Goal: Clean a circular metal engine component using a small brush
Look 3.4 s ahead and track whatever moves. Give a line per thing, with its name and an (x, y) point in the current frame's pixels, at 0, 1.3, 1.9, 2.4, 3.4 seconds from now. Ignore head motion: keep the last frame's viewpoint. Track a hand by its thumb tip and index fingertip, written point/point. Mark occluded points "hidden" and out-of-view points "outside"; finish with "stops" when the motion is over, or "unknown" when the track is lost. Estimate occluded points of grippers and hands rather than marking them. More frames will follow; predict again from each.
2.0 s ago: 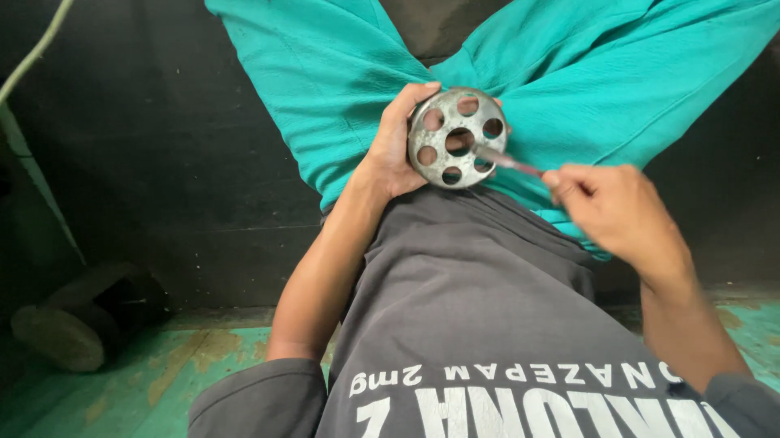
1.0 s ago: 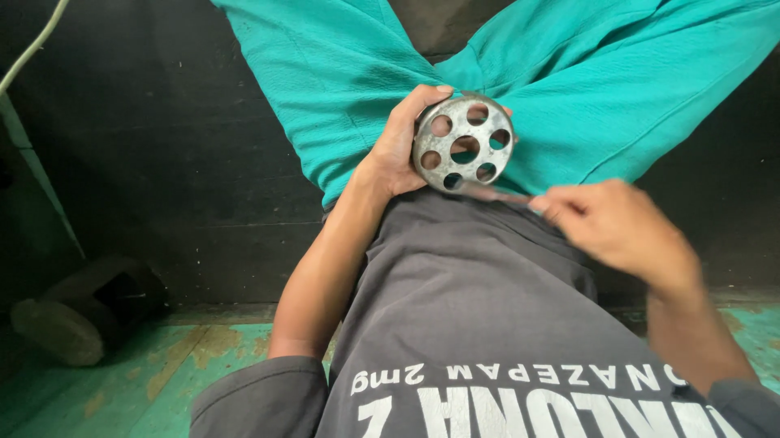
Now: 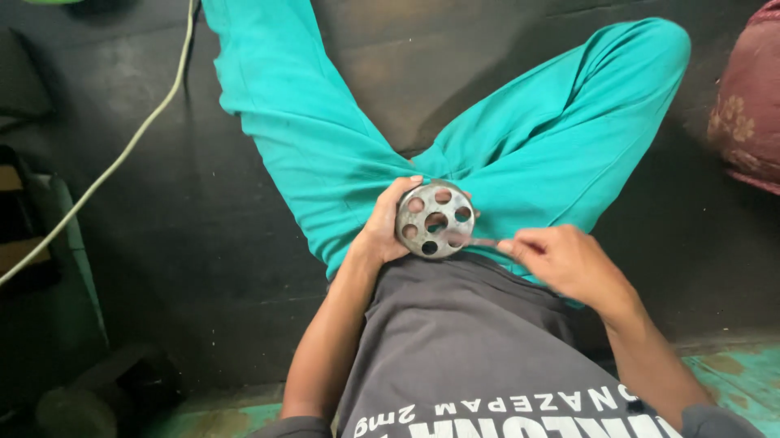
small red-handled brush: (487, 243) (503, 220) (512, 220) (502, 215) (497, 216)
left hand: (431, 173)/(453, 192) (419, 180)/(455, 195) (420, 185)/(459, 200) (419, 186)/(464, 202) (416, 190)/(437, 205)
right hand: (508, 249)/(530, 267) (523, 230)/(528, 246) (540, 225)/(551, 238) (526, 220)/(534, 232) (518, 221)/(527, 236)

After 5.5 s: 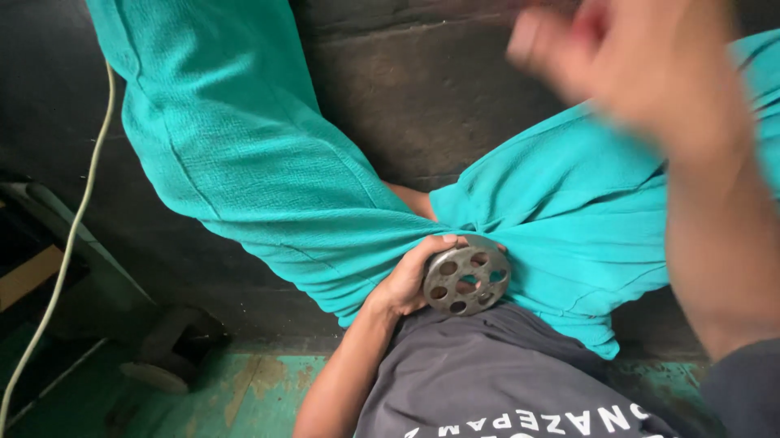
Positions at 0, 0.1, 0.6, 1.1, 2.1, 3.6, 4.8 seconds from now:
round perforated metal engine part: (466, 277) (465, 273) (461, 274) (462, 281) (440, 353) (452, 359) (448, 347)
small red-handled brush: (587, 24) (474, 141) (508, 273) (501, 298) (495, 344) (468, 356) (475, 334)
left hand: (453, 234)/(485, 247) (447, 235)/(477, 246) (441, 233)/(481, 247) (441, 239)/(481, 257) (403, 317)/(459, 321) (421, 333)/(480, 337) (421, 322)/(482, 322)
right hand: (504, 86)/(527, 51) (496, 160)/(508, 145) (539, 277)/(556, 275) (529, 307)/(538, 310) (520, 361)/(531, 363) (492, 369)/(507, 375) (494, 358)/(511, 359)

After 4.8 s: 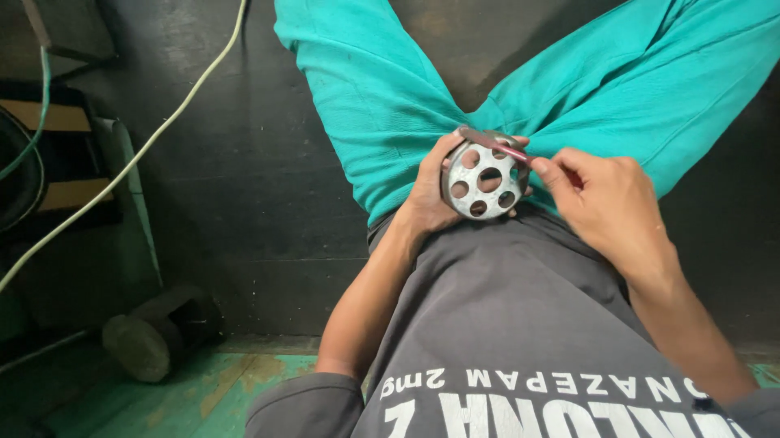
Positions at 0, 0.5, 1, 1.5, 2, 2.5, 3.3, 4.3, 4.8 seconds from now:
round perforated metal engine part: (485, 176) (483, 174) (478, 173) (481, 172) (477, 171) (477, 171) (473, 166) (470, 160) (473, 159)
small red-handled brush: (514, 153) (493, 180) (483, 187) (487, 187) (503, 166) (484, 186) (489, 192) (485, 195) (496, 201)
left hand: (462, 131)/(521, 143) (470, 113)/(510, 134) (468, 113)/(512, 131) (463, 120)/(517, 134) (457, 122)/(513, 136) (455, 124)/(516, 136) (447, 118)/(510, 130) (441, 118)/(503, 128) (443, 116)/(505, 125)
right hand: (535, 174)/(551, 187) (511, 196)/(527, 214) (506, 196)/(522, 214) (511, 190)/(526, 210) (524, 181)/(539, 196) (513, 189)/(529, 202) (514, 201)/(526, 211) (509, 203)/(522, 218) (518, 208)/(530, 220)

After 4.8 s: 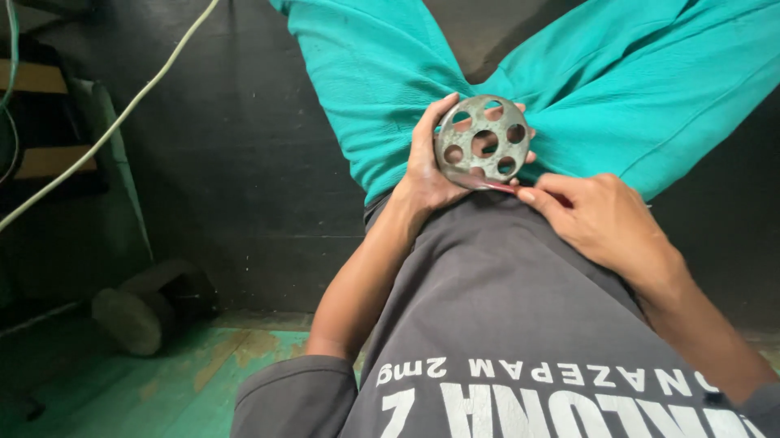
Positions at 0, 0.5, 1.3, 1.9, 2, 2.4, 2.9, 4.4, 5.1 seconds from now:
round perforated metal engine part: (483, 142) (479, 145) (472, 156) (483, 156) (485, 159) (482, 160) (482, 161) (481, 168) (479, 168)
small red-handled brush: (506, 187) (514, 195) (538, 201) (563, 195) (549, 203) (522, 211) (552, 200) (552, 166) (544, 165)
left hand: (452, 96)/(518, 106) (448, 96)/(514, 107) (446, 107)/(508, 121) (460, 103)/(529, 120) (461, 104)/(530, 121) (458, 108)/(526, 124) (457, 110)/(522, 127) (459, 113)/(528, 135) (460, 115)/(528, 135)
right hand: (528, 195)/(540, 208) (538, 200)/(551, 217) (567, 211)/(576, 228) (592, 210)/(595, 222) (580, 213)/(584, 225) (554, 217)/(562, 226) (583, 209)/(589, 216) (574, 181)/(576, 190) (564, 184)/(567, 194)

